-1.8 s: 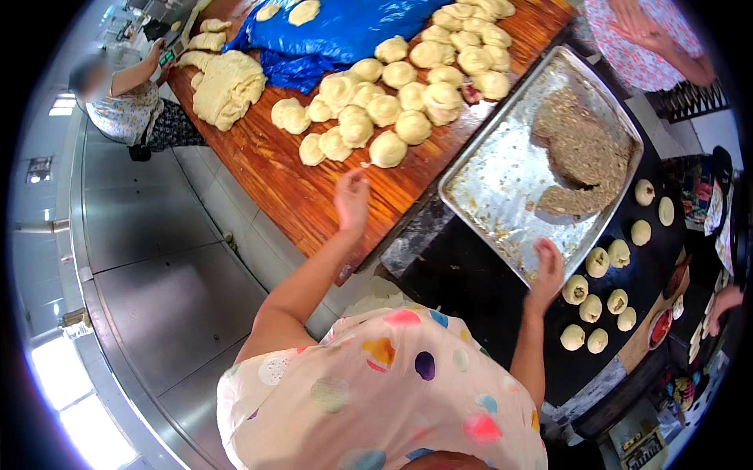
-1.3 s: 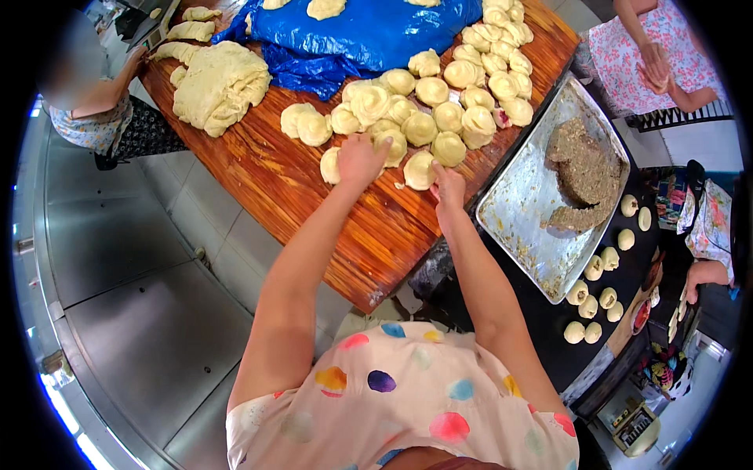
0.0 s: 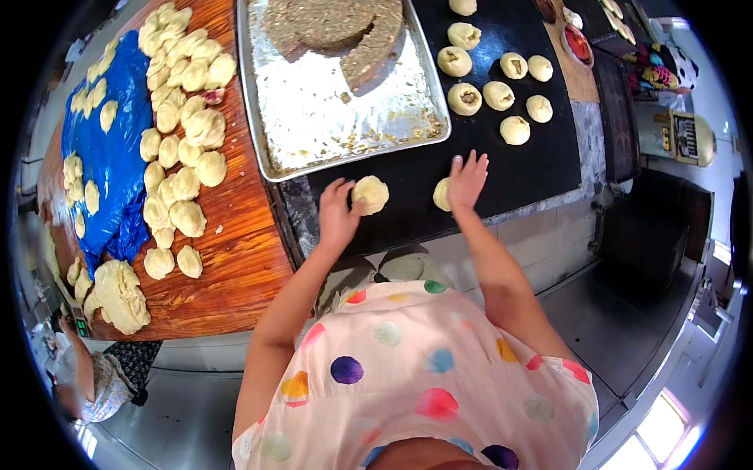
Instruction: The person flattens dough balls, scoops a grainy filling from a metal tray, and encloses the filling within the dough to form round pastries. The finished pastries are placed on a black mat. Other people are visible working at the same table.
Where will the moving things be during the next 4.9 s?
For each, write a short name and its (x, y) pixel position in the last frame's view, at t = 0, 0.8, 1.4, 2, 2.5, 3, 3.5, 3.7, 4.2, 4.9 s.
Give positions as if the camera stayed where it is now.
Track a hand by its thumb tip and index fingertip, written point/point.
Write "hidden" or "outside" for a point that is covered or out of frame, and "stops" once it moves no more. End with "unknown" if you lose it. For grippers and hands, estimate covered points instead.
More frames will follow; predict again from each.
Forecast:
pale round dough piece: (447, 194) (453, 193) (442, 190) (439, 191) (327, 193) (311, 158) (357, 107) (369, 100) (401, 110) (408, 124)
chunk of brown grainy filling: hidden hidden hidden hidden hidden (322, 68) (357, 105) (374, 106) (400, 111) (406, 127)
left hand: (361, 202)/(353, 184) (351, 233)/(348, 218) (367, 233)/(367, 221) (413, 200)/(410, 194) (315, 186)/(324, 181) (292, 149)/(310, 141) (335, 92)/(347, 87) (362, 86)/(367, 77) (379, 90)/(387, 88) (397, 93)/(395, 94)
right hand: (456, 158)/(474, 152) (414, 162)/(435, 142) (461, 178)/(472, 165) (442, 197)/(452, 195) (344, 83)/(336, 77) (322, 86)/(315, 62) (403, 67)/(375, 56) (395, 73)/(377, 65) (427, 74)/(394, 82) (413, 94)/(398, 107)

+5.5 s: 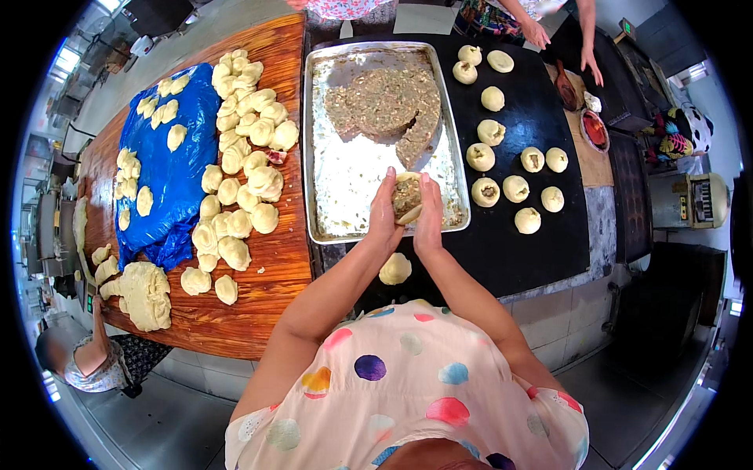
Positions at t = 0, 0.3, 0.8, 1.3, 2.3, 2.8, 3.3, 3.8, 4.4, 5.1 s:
pale round dough piece: (407, 199) (407, 192) (408, 200) (430, 196) (437, 204) (438, 214) (441, 211) (442, 212) (423, 211) (434, 213)
chunk of brown grainy filling: (407, 195) (407, 196) (407, 199) (430, 194) (441, 205) (442, 219) (443, 209) (446, 215) (430, 207) (451, 213)
left hand: (390, 172)/(411, 175) (392, 167)/(410, 176) (384, 170)/(412, 176) (407, 167)/(428, 171) (438, 192)/(445, 181) (446, 195)/(453, 190) (435, 187)/(449, 187) (446, 193)/(454, 181) (370, 160)/(418, 156) (392, 166)/(437, 166)
right hand: (432, 178)/(419, 177) (408, 180)/(405, 173) (436, 185)/(423, 175) (443, 182)/(436, 170) (414, 228)/(440, 168) (424, 229)/(441, 174) (419, 226)/(443, 172) (423, 220)/(435, 184) (407, 214)/(418, 189) (406, 221)/(417, 197)

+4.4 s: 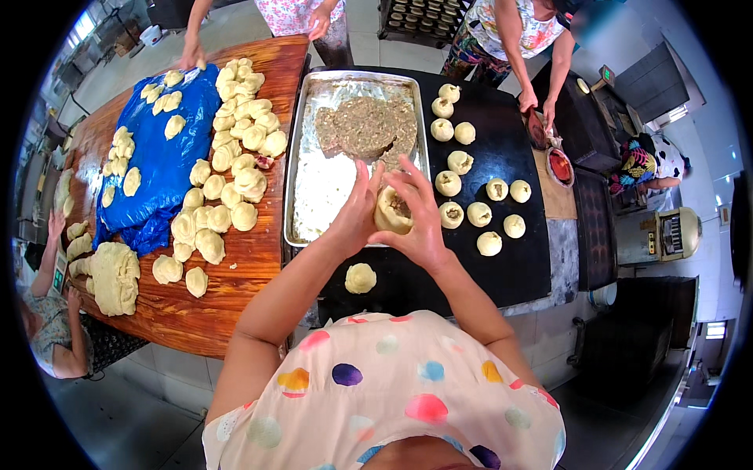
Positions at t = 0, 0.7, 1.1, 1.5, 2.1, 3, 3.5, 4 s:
pale round dough piece: (394, 210) (403, 211) (403, 222) (394, 228) (379, 236) (426, 252) (461, 221) (487, 158)
chunk of brown grainy filling: (400, 207) (418, 212) (424, 219) hidden hidden hidden hidden hidden
left hand: (355, 160)/(394, 167) (371, 169)/(409, 174) (374, 174)/(415, 184) (371, 183)/(405, 188) (359, 193)/(396, 192) (417, 212)/(440, 226) (429, 208)/(437, 218) (342, 279)/(330, 273)
right hand: (380, 209)/(391, 188) (379, 214)/(391, 191) (386, 217)/(398, 204) (367, 218)/(378, 203) (360, 228)/(367, 223) (440, 236)/(425, 235) (483, 205)/(468, 207) (496, 162)/(495, 159)

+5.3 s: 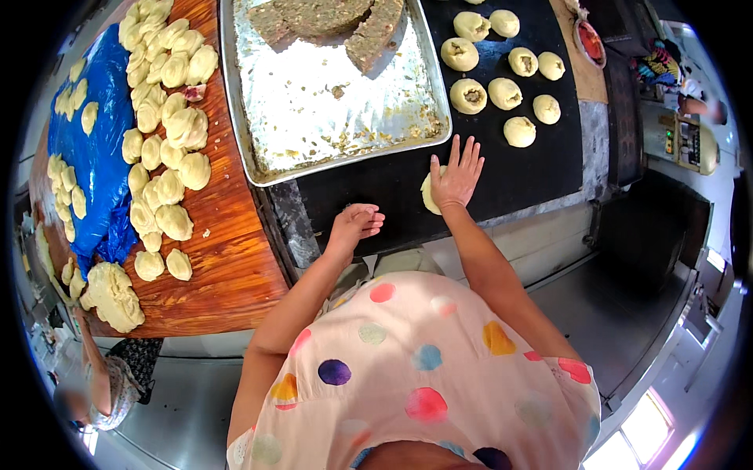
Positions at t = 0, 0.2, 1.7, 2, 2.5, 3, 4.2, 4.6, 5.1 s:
pale round dough piece: (437, 192) (445, 190) (428, 199) (320, 189) (305, 194) (318, 144) (416, 119) (367, 103) (379, 80)
chunk of brown grainy filling: hidden hidden hidden hidden (347, 61) (329, 132) (408, 119) (398, 101) (384, 78)
left hand: (370, 210)/(377, 210) (347, 210)/(355, 211) (389, 196)/(402, 199) (304, 176)/(319, 166) (294, 186)/(301, 173) (305, 116)/(323, 102) (397, 87)/(405, 85) (336, 80)/(372, 83) (322, 40)/(353, 52)
right hand: (434, 158)/(459, 137) (449, 144)/(471, 129) (422, 201)/(433, 196) (369, 114)/(360, 97) (352, 66)/(344, 55) (318, 144)/(310, 96) (438, 93)/(422, 72) (365, 92)/(363, 79) (395, 46)/(378, 42)

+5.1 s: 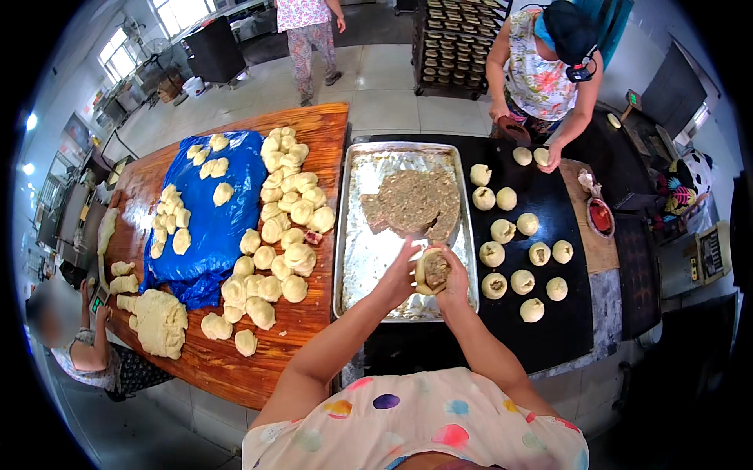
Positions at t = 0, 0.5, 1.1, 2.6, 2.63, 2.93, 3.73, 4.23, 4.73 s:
pale round dough piece: (432, 271) (417, 277) (412, 271) (433, 274) (434, 272) (432, 270) (443, 298) (451, 310) (454, 306)
chunk of brown grainy filling: (435, 270) (414, 279) (411, 270) (436, 269) (436, 269) (433, 269) (444, 298) (456, 309) (463, 310)
left hand: (405, 241)/(420, 249) (402, 254)/(417, 260) (392, 244)/(416, 248) (420, 234)/(443, 253) (421, 230)/(446, 249) (420, 255)/(431, 253) (439, 285)/(451, 272) (460, 308)/(459, 281) (454, 285)/(455, 269)
right hand: (445, 250)/(435, 246) (420, 263)/(422, 253) (425, 253)/(419, 251) (462, 251)/(433, 251) (465, 249)/(435, 250) (449, 259)/(438, 251) (420, 314)/(446, 270) (433, 326)/(453, 278) (463, 288)/(453, 264)

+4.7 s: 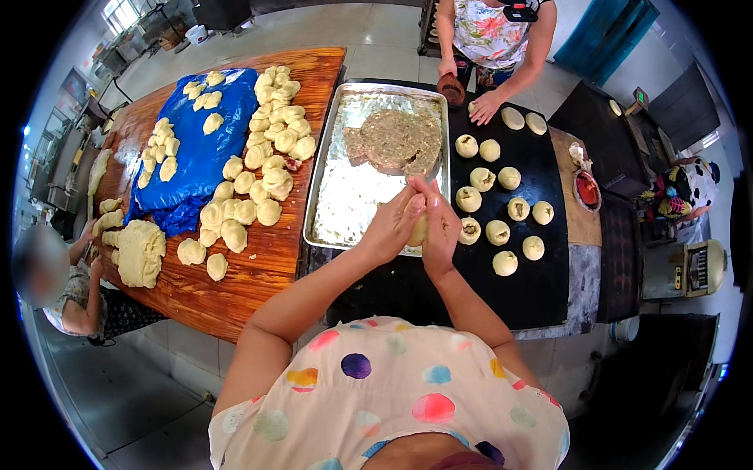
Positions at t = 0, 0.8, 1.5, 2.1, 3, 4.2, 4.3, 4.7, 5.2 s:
pale round dough piece: (416, 224) (390, 235) (376, 265) (411, 259) (405, 234) (560, 233) (569, 243) (547, 255) (480, 258)
chunk of brown grainy filling: (425, 227) (437, 225) (403, 248) hidden hidden hidden hidden hidden hidden
left hand: (417, 198)/(424, 192) (387, 173)/(432, 178) (388, 192)/(429, 204) (389, 200)/(417, 209) (388, 198)/(416, 205) (419, 242)/(420, 249) (373, 246)/(374, 251) (290, 268)/(290, 266) (218, 263)/(221, 270)
right hand: (427, 203)/(420, 181) (399, 224)/(412, 204) (373, 247)/(379, 235) (379, 237)/(391, 219) (388, 223)/(399, 202) (575, 250)/(562, 239) (586, 252)/(580, 247) (553, 260)/(556, 255) (293, 254)/(290, 249)

